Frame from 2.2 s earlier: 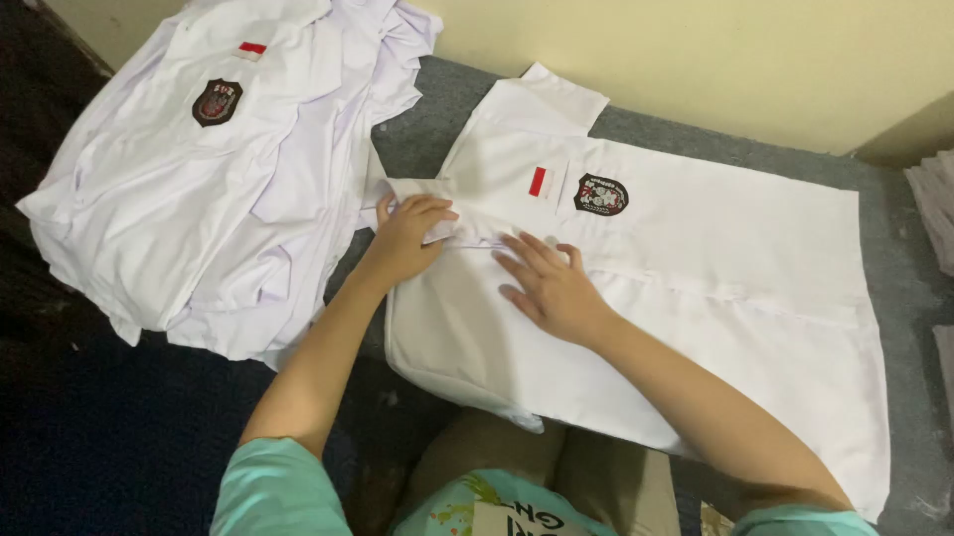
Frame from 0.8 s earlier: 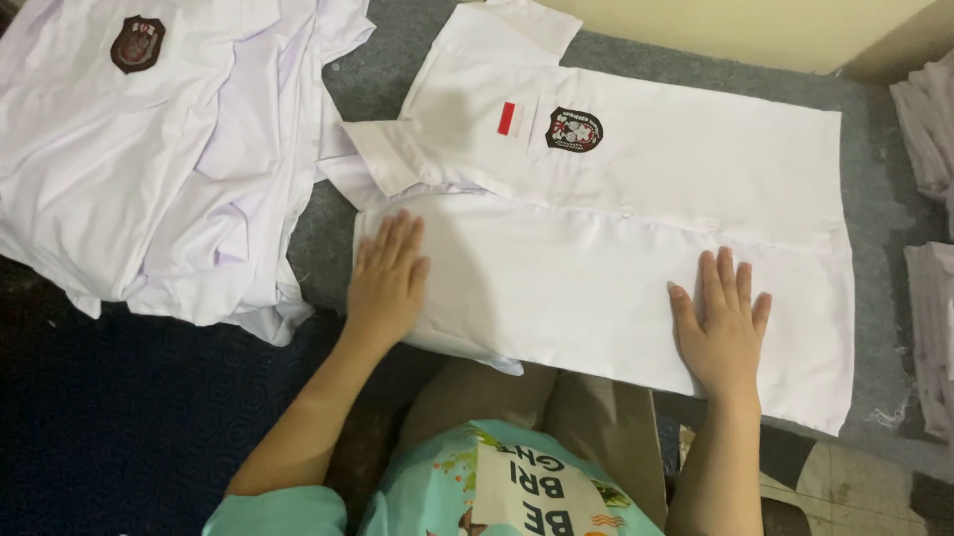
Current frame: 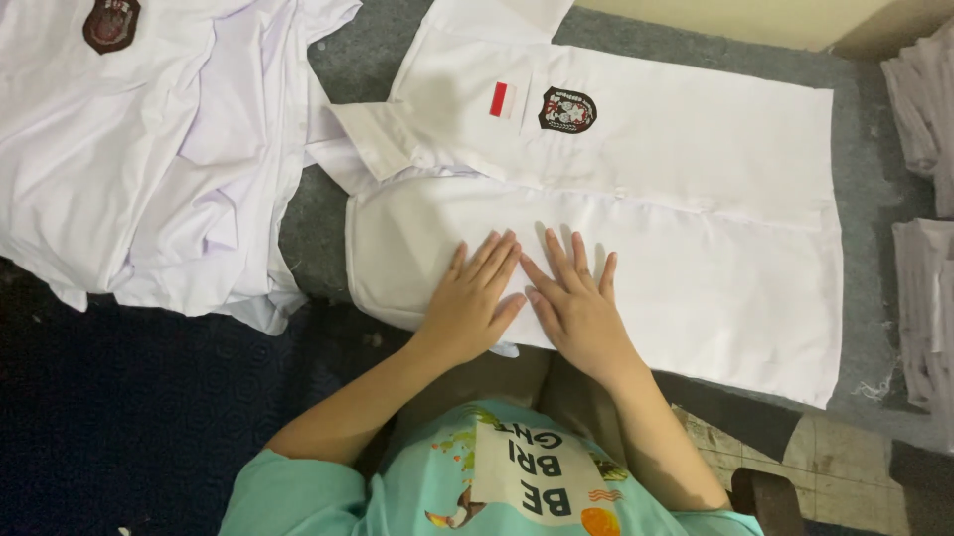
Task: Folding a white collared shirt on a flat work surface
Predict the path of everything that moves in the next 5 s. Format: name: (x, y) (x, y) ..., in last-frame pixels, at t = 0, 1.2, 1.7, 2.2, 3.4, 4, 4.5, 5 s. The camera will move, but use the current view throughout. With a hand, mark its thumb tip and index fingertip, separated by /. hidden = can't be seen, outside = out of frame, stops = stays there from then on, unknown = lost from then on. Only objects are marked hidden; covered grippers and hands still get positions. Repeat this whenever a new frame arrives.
left hand: (524, 302)/(520, 249) (527, 287)/(529, 236) (526, 283)/(522, 231) (524, 283)/(520, 233) (469, 240)/(457, 198) (457, 235)/(448, 197) (461, 235)/(452, 200) (530, 207)/(531, 195)
right hand: (530, 295)/(517, 261) (560, 291)/(561, 249) (857, 338)/(898, 326) (774, 331)/(803, 299) (838, 313)/(859, 289) (816, 381)/(819, 408) (802, 271)/(809, 335) (571, 165)/(581, 132)

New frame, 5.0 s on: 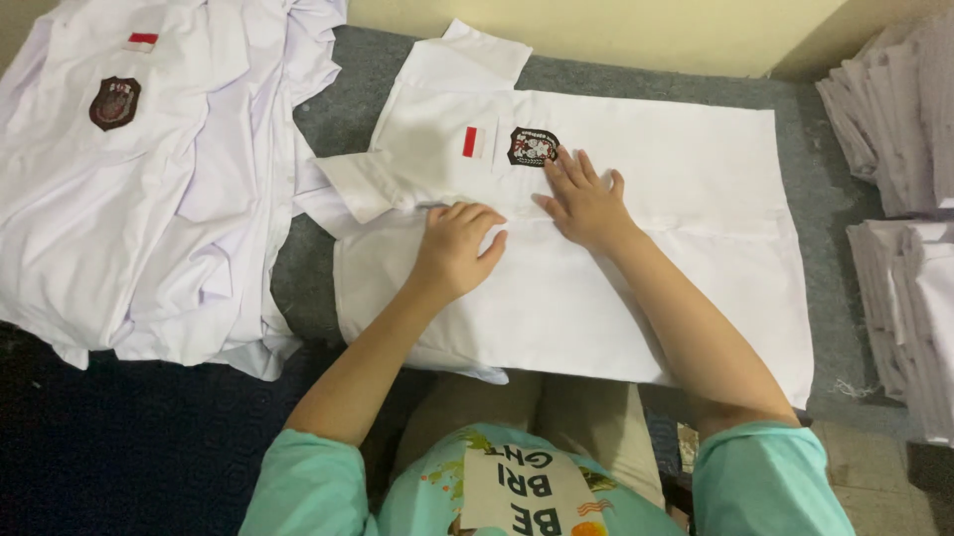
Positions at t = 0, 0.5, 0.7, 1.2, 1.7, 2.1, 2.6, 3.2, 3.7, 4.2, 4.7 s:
left hand: (503, 238)/(504, 226) (575, 169)/(557, 136) (559, 166)/(544, 134) (557, 168)/(539, 130) (555, 165)/(534, 128) (553, 165)/(533, 129) (547, 159)/(531, 126) (545, 154)/(527, 122) (536, 153)/(515, 121) (482, 130)/(456, 104) (448, 121)/(417, 99)
right hand: (538, 196)/(546, 166) (630, 162)/(645, 143) (669, 158)/(700, 141) (601, 176)/(608, 154) (577, 179)/(587, 151) (696, 161)/(720, 147) (552, 174)/(569, 142) (754, 140)/(797, 132) (668, 142)/(684, 122) (713, 133)/(745, 103) (726, 132)/(735, 118)

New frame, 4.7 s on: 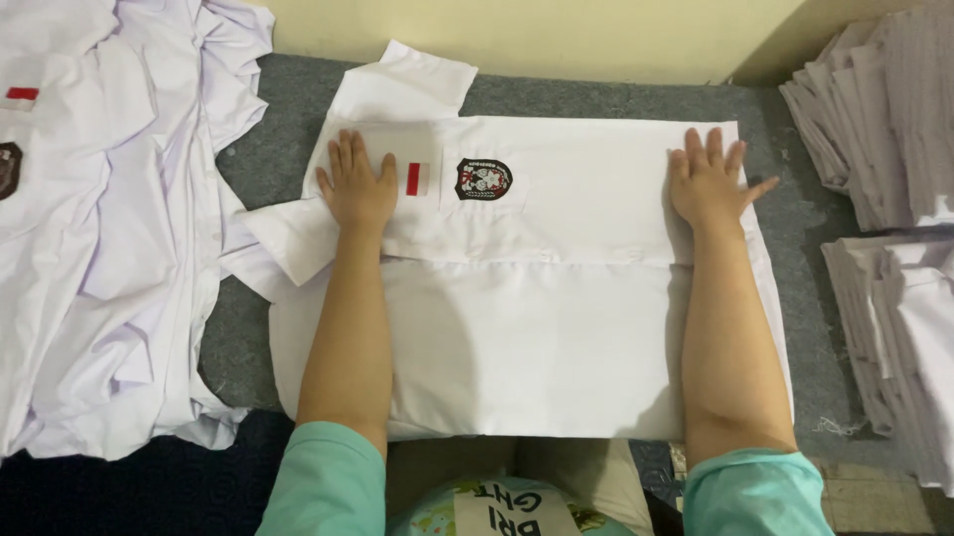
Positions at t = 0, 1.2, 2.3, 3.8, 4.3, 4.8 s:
left hand: (387, 157)/(353, 134) (322, 170)/(339, 150) (378, 150)/(346, 127) (436, 160)/(406, 136) (426, 161)/(405, 134) (422, 159)/(397, 132)
right hand: (682, 151)/(692, 133) (744, 159)/(775, 144) (696, 153)/(725, 137) (527, 133)/(530, 123) (454, 101)/(481, 60) (468, 100)/(452, 87)

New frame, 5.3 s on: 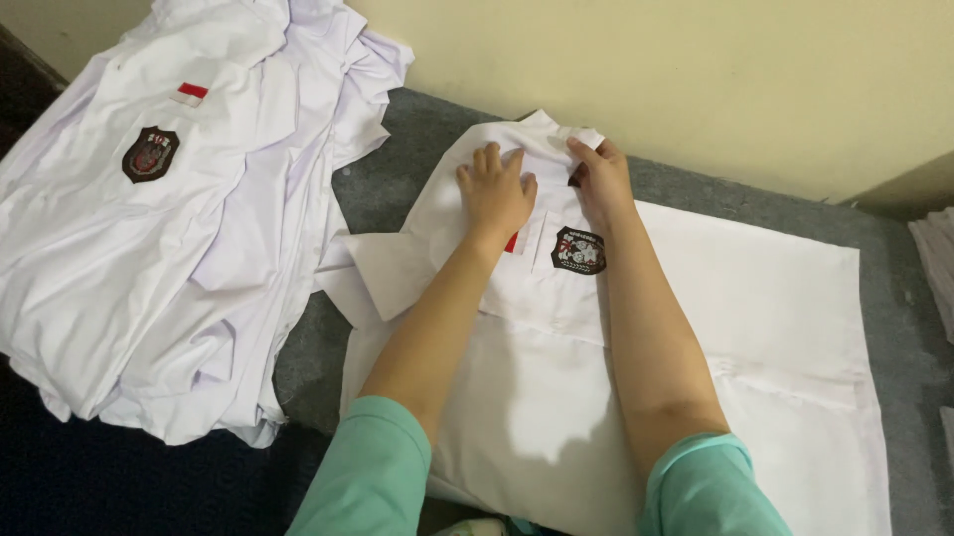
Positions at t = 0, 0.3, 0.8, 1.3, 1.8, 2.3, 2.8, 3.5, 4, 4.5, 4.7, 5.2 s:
left hand: (529, 178)/(519, 154) (537, 181)/(520, 146) (532, 168)/(520, 147) (523, 174)/(519, 156) (527, 174)/(519, 150) (524, 174)/(515, 151) (531, 267)/(514, 220) (546, 374)/(547, 321) (519, 383)/(512, 337) (424, 344)/(405, 306) (479, 354)/(454, 303) (400, 310)/(405, 312)
right hand: (565, 139)/(574, 128) (565, 145)/(577, 111) (589, 141)/(590, 133) (539, 155)/(538, 157) (526, 196)/(551, 170) (802, 269)/(817, 251) (718, 314)/(740, 288) (740, 372)/(775, 337) (637, 416)/(642, 369) (830, 470)/(879, 453) (697, 427)/(691, 401) (623, 361)/(624, 359)

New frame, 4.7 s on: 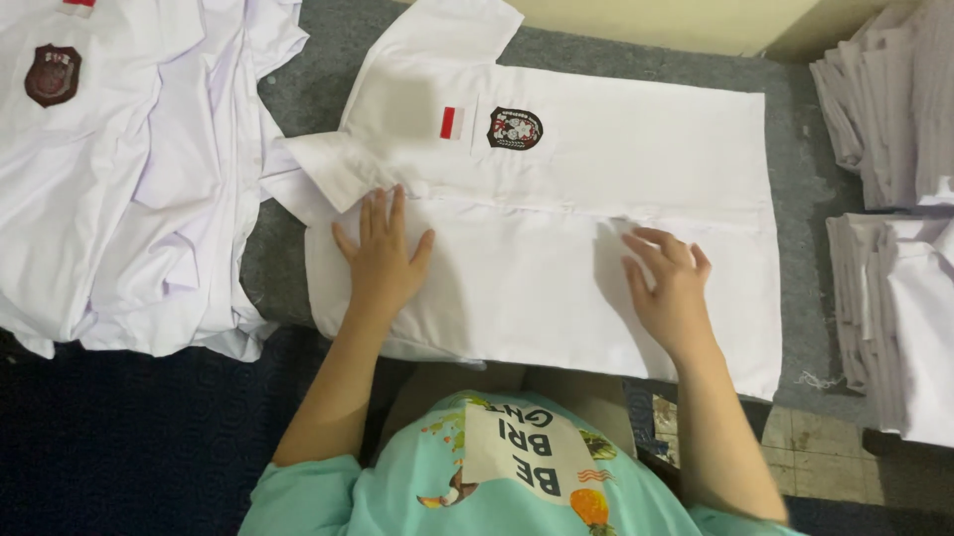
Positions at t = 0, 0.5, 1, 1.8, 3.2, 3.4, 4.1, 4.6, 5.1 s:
left hand: (430, 235)/(399, 191) (345, 197)/(350, 198) (312, 195)/(287, 180) (294, 228)/(284, 229) (324, 263)/(298, 228) (324, 236)/(305, 202) (327, 185)/(329, 173) (337, 172)/(305, 161) (330, 153)/(329, 173)
right hand: (627, 264)/(621, 243) (563, 223)/(563, 220) (551, 229)/(552, 228) (830, 298)/(822, 305) (759, 361)/(786, 344) (773, 347)/(780, 344) (758, 254)/(781, 248) (775, 233)/(778, 240) (762, 217)/(773, 225)

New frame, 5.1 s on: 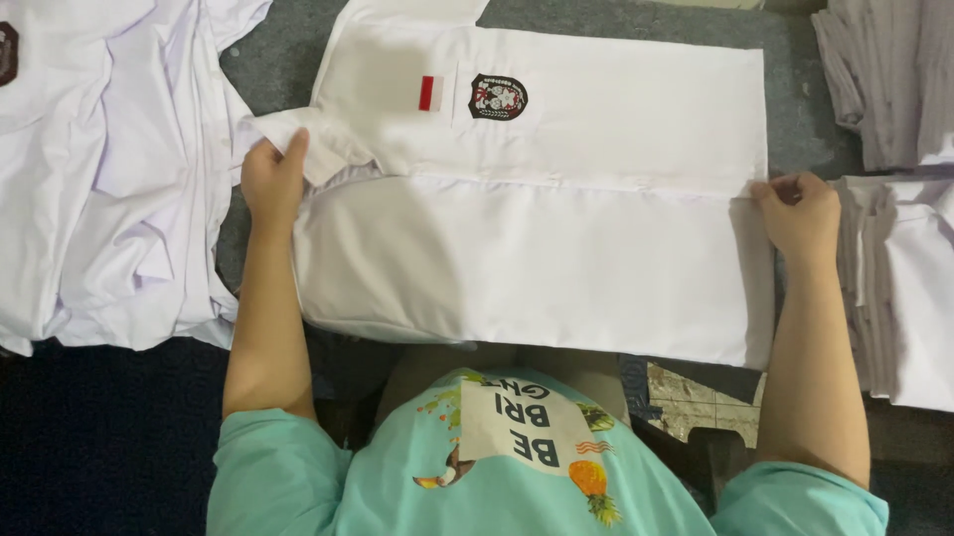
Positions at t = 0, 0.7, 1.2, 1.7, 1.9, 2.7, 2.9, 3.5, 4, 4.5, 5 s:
left hand: (303, 132)/(304, 153) (302, 149)/(260, 128) (384, 140)/(349, 97) (419, 134)/(391, 95) (416, 129)/(386, 93) (439, 75)/(403, 34) (431, 74)/(397, 40) (351, 205)/(366, 158) (351, 149)/(363, 138) (333, 164)/(351, 138) (355, 146)/(360, 134)
right hand: (758, 186)/(770, 193) (757, 196)/(768, 200) (736, 169)/(755, 154) (665, 132)/(679, 107) (701, 120)/(723, 99) (681, 80)/(707, 58) (694, 80)/(719, 60) (669, 67)/(686, 44) (398, 196)/(394, 191) (379, 182)/(383, 168) (374, 179)/(369, 165)

